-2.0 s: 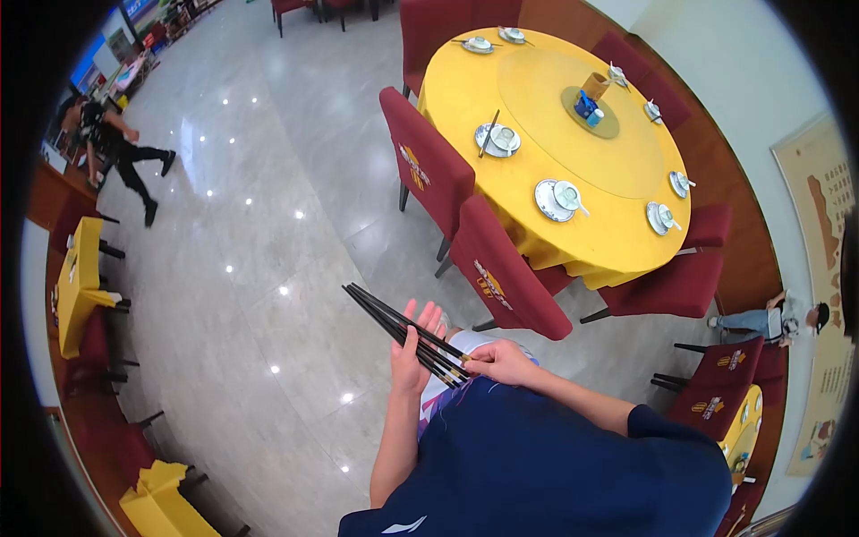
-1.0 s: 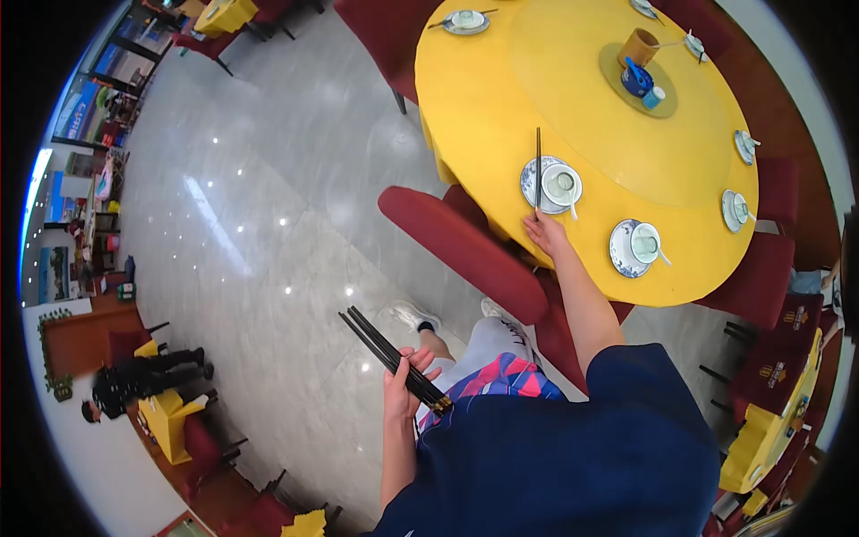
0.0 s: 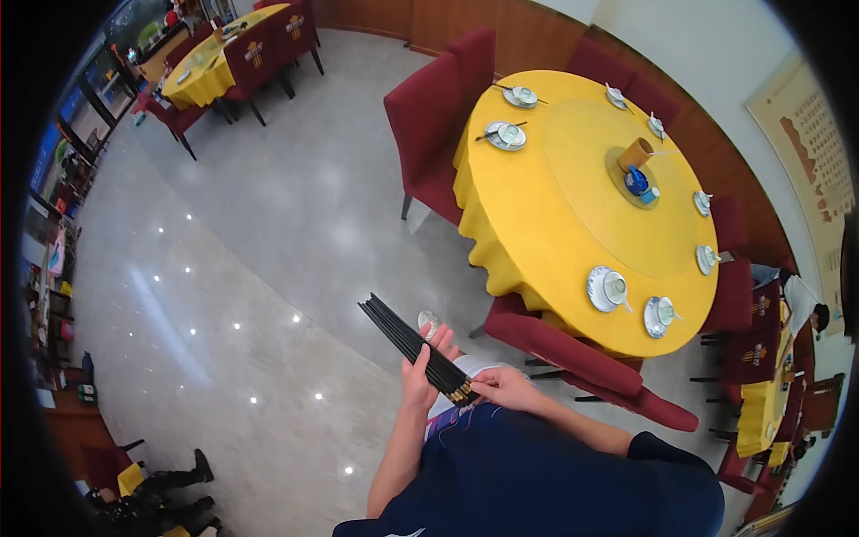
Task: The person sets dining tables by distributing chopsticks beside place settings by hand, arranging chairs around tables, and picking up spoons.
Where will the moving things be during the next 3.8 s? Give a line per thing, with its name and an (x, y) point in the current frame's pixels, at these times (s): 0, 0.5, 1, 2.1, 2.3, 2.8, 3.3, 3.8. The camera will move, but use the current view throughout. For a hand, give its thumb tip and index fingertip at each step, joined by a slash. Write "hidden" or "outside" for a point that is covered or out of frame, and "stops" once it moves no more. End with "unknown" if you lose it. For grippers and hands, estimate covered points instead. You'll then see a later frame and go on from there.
bundle of black chopsticks: (417, 350) (357, 224) (336, 163) (353, 59) (369, 50) (391, 42) (405, 20) (440, 3)
pair of black chopsticks: (501, 130) (501, 130) (501, 130) (501, 130) (508, 126) (416, 38) hidden hidden
left hand: (426, 344)/(429, 325) (377, 227)/(378, 220) (344, 161)/(356, 163) (354, 60)/(356, 63) (370, 50)/(367, 53) (399, 39)/(403, 51) (408, 18)/(410, 23) (444, 5)/(436, 4)
right hand: (474, 386)/(471, 387) (380, 262)/(382, 276) (334, 189)/(333, 203) (484, 132)/(480, 139) (485, 130)/(481, 132) (399, 46)/(395, 50) (395, 26)/(393, 32) (502, 80)/(498, 89)

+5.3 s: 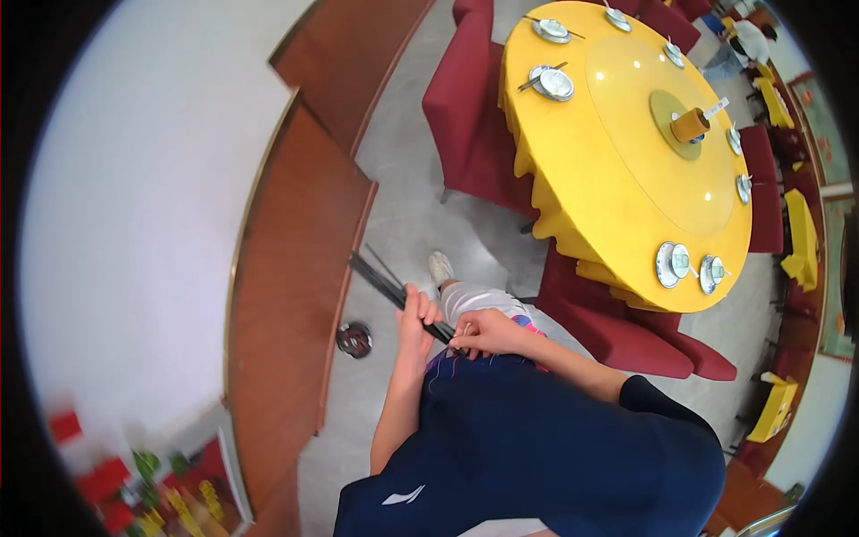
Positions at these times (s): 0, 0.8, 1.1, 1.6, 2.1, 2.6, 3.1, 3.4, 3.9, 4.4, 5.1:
bundle of black chopsticks: (407, 303) (331, 91) (330, 66) (400, 12) outside outside outside outside outside outside outside
pair of black chopsticks: (542, 77) (542, 77) (542, 77) (539, 65) outside outside hidden hidden hidden hidden hidden
pair of black chopsticks: (554, 27) (554, 27) (554, 27) (554, 27) (554, 27) (554, 27) (554, 27) (554, 27) outside outside hidden
left hand: (408, 288)/(417, 298) (341, 87)/(330, 103) (339, 61)/(327, 70) (407, 11)/(403, 10) outside/(454, 3) outside outside outside outside outside outside
right hand: (453, 343)/(463, 344) (508, 110)/(501, 116) (521, 89)/(519, 102) (528, 76)/(519, 79) (447, 11)/(443, 15) outside outside (533, 8)/(528, 20) outside outside outside

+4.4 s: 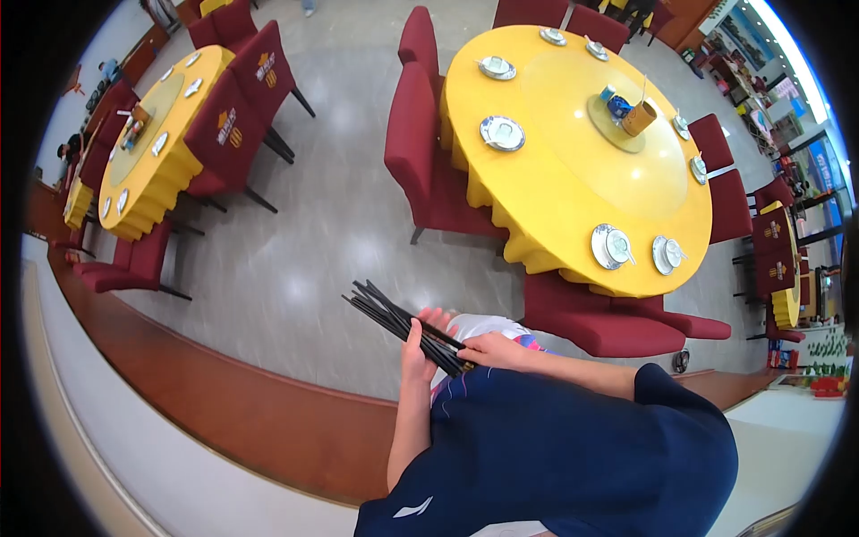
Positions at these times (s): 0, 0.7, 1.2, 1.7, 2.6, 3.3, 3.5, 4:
bundle of black chopsticks: (408, 330) (359, 144) (341, 106) (315, 55) outside outside outside outside
left hand: (411, 319)/(426, 313) (374, 175)/(359, 183) (345, 124)/(344, 130) (300, 90)/(297, 95) (364, 8)/(361, 10) outside outside outside
right hand: (460, 355)/(466, 357) (370, 76)/(352, 86) (359, 65)/(356, 75) (340, 19)/(329, 29) outside outside outside outside

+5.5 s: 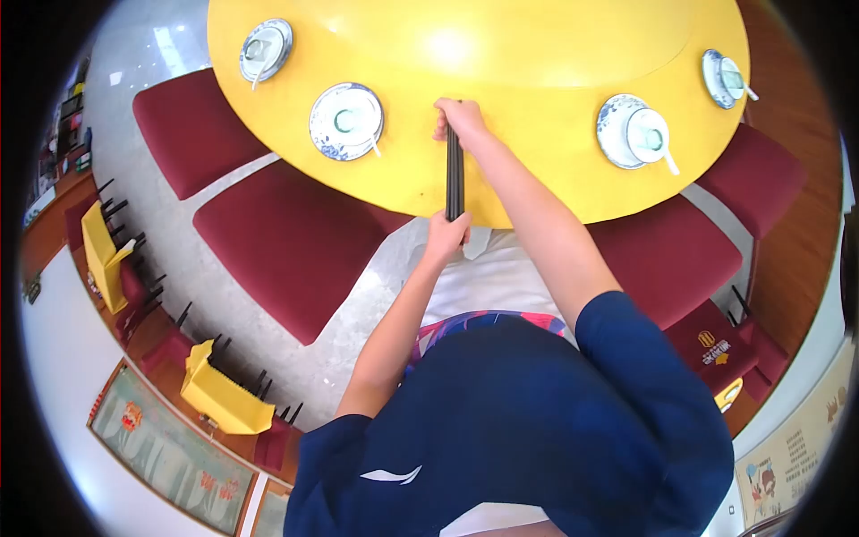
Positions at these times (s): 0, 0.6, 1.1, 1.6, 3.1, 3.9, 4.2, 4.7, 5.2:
bundle of black chopsticks: (455, 170) (443, 144) (444, 143) (452, 143) stops
white ceramic spoon: (667, 157) (667, 157) (667, 157) (670, 160) (323, 348) (320, 371) (313, 358) (277, 362) (254, 367)
white ceramic spoon: (372, 141) (372, 141) (372, 141) (372, 141) (372, 141) (369, 131) (366, 132) (245, 366) (252, 376)
left hand: (469, 214)/(464, 225) (456, 194)/(439, 202) (453, 199)/(424, 196) (468, 182)/(433, 177) (293, 338)/(293, 341) (285, 358)/(290, 361) (277, 344)/(282, 346) (242, 360)/(248, 349) (225, 362)/(229, 366)
right hand: (438, 103)/(442, 115) (436, 126)/(454, 138) (443, 119)/(466, 138) (671, 171)/(680, 176) (335, 385)/(345, 385) (366, 155)/(384, 152) (367, 167)/(384, 169) (260, 391)/(265, 388) (255, 402)/(266, 400)

